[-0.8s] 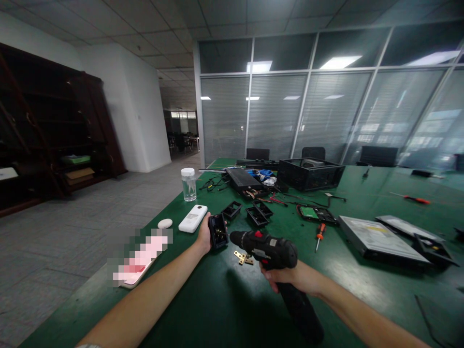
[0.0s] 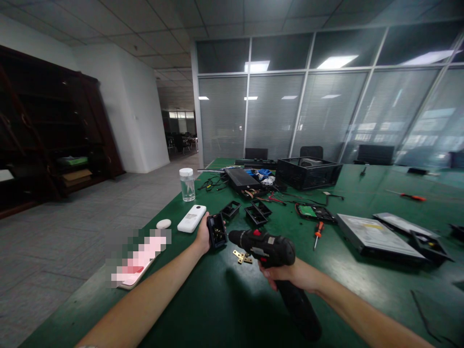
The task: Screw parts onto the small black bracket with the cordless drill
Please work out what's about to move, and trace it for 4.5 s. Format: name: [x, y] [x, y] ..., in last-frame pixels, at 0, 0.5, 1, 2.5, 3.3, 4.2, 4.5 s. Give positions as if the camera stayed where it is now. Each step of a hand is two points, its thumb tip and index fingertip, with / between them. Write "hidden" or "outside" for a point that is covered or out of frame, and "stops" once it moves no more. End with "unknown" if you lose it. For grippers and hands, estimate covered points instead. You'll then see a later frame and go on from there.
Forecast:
right hand: [266, 277]/[264, 273] [265, 277]/[263, 274] [273, 268]/[261, 269] [263, 272]/[262, 274] [264, 269]/[256, 265] [264, 270]/[261, 272] [263, 269]/[262, 273]

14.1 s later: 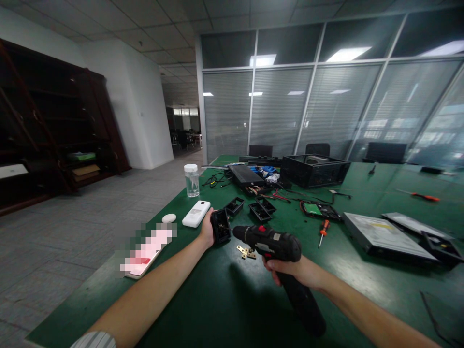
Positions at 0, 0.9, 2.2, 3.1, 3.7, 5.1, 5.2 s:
black cordless drill: [281, 257] [281, 257] [308, 258] [320, 257] stops
small black plastic bracket: [220, 226] [221, 226] [223, 227] [224, 220] [225, 215] stops
right hand: [269, 266]/[268, 270] [269, 266]/[267, 270] [302, 252]/[294, 262] [323, 253]/[306, 254] [323, 255]/[307, 256] [326, 257]/[307, 251] [326, 258]/[306, 254]

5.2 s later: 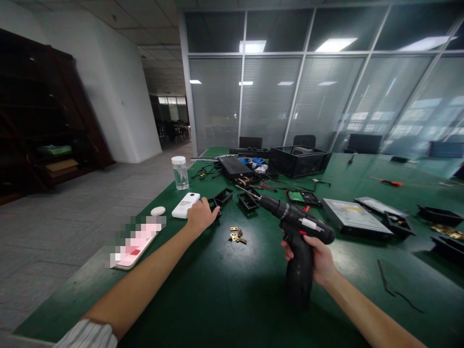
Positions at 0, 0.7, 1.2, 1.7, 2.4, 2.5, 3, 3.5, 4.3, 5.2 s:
black cordless drill: [299, 240] [298, 257] [304, 251] [300, 246] [293, 258] [284, 257] [269, 233] [267, 238] stops
small black plastic bracket: [213, 207] [216, 205] [217, 201] [217, 205] [213, 217] [213, 218] [205, 212] [209, 215] stops
left hand: [220, 209]/[212, 207] [216, 200]/[215, 201] [211, 193]/[219, 194] [206, 196]/[220, 199] [205, 203]/[219, 208] [205, 204]/[218, 211] [199, 201]/[209, 205] [201, 202]/[213, 209] [203, 203]/[213, 209] [206, 203]/[218, 206]
right hand: [302, 238]/[286, 236] [310, 269]/[279, 242] [310, 266]/[289, 251] [296, 259]/[283, 233] [286, 271]/[272, 258] [280, 272]/[269, 262] [265, 243]/[258, 240] [259, 249]/[254, 247] [259, 250]/[253, 245] [261, 255]/[253, 248]

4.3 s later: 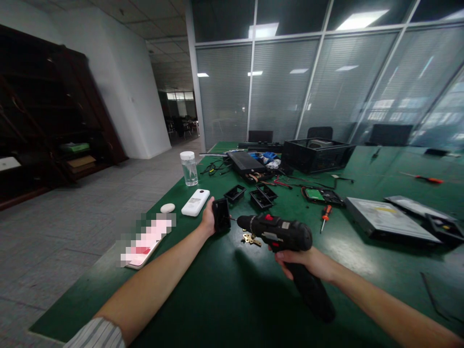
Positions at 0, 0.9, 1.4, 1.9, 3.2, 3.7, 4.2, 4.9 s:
right hand: [279, 257]/[271, 250] [282, 263]/[272, 253] [281, 263]/[272, 255] [279, 267]/[265, 247] [277, 263]/[272, 256] [278, 260]/[273, 257] [276, 261]/[272, 258] [277, 265]/[273, 260]

